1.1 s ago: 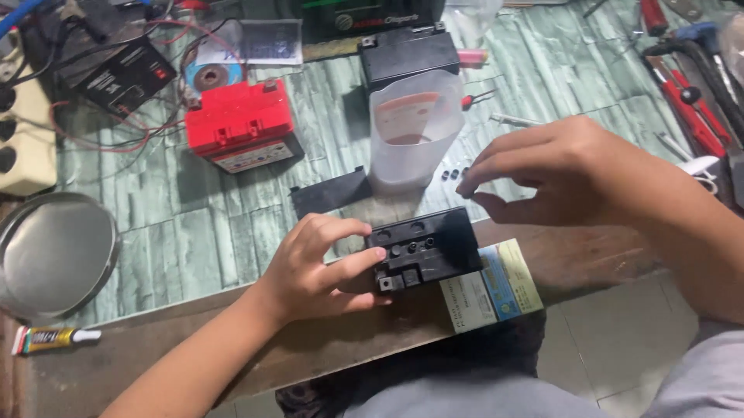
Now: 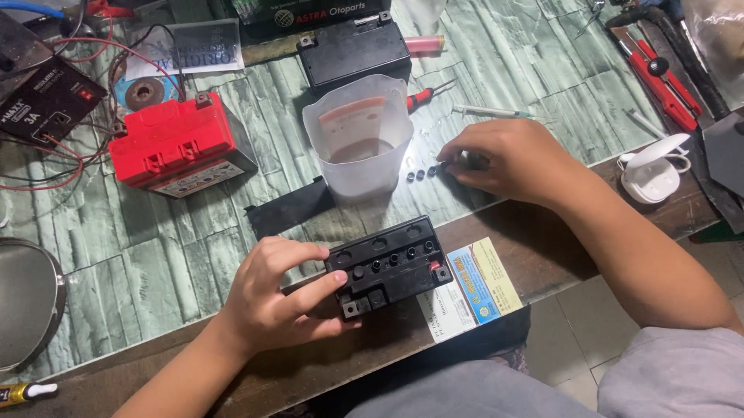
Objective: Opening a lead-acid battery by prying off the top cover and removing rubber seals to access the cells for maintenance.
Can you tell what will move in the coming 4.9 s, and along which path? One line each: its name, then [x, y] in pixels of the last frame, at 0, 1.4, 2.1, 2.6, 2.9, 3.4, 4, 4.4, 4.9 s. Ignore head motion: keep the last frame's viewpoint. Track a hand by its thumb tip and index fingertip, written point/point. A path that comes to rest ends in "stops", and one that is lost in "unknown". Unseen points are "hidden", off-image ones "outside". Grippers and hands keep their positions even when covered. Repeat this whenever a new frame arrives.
small black rubber cap: [358, 272] hidden hidden [396, 194] [472, 157] [455, 164] stops
small black rubber cap: hidden hidden hidden [342, 277] [342, 277] [342, 277] [342, 277] [342, 277] [361, 260]
left hand: [345, 321]/[338, 277] [355, 321]/[328, 283] [353, 313]/[332, 281] [350, 313]/[332, 280] [348, 316]/[331, 279] [354, 309]/[338, 282] [350, 312]/[335, 282] [352, 317]/[320, 279] [354, 325]/[318, 276]
right hand: [454, 176]/[444, 166] [371, 265]/[384, 264] [383, 276]/[383, 267] [428, 204]/[412, 205] [487, 172]/[471, 156] [467, 166]/[458, 155] [469, 166]/[461, 151] [401, 250]/[391, 245] [356, 271]/[351, 268]

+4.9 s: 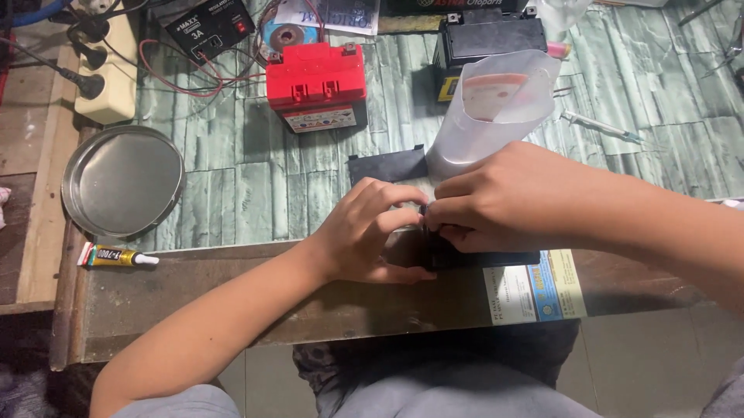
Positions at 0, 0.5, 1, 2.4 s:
small black rubber cap: [460, 218] [485, 205] [512, 191] [566, 165]
right hand: [451, 227]/[446, 224] [448, 226]/[455, 221] [534, 199]/[521, 196] [569, 178]/[567, 165]

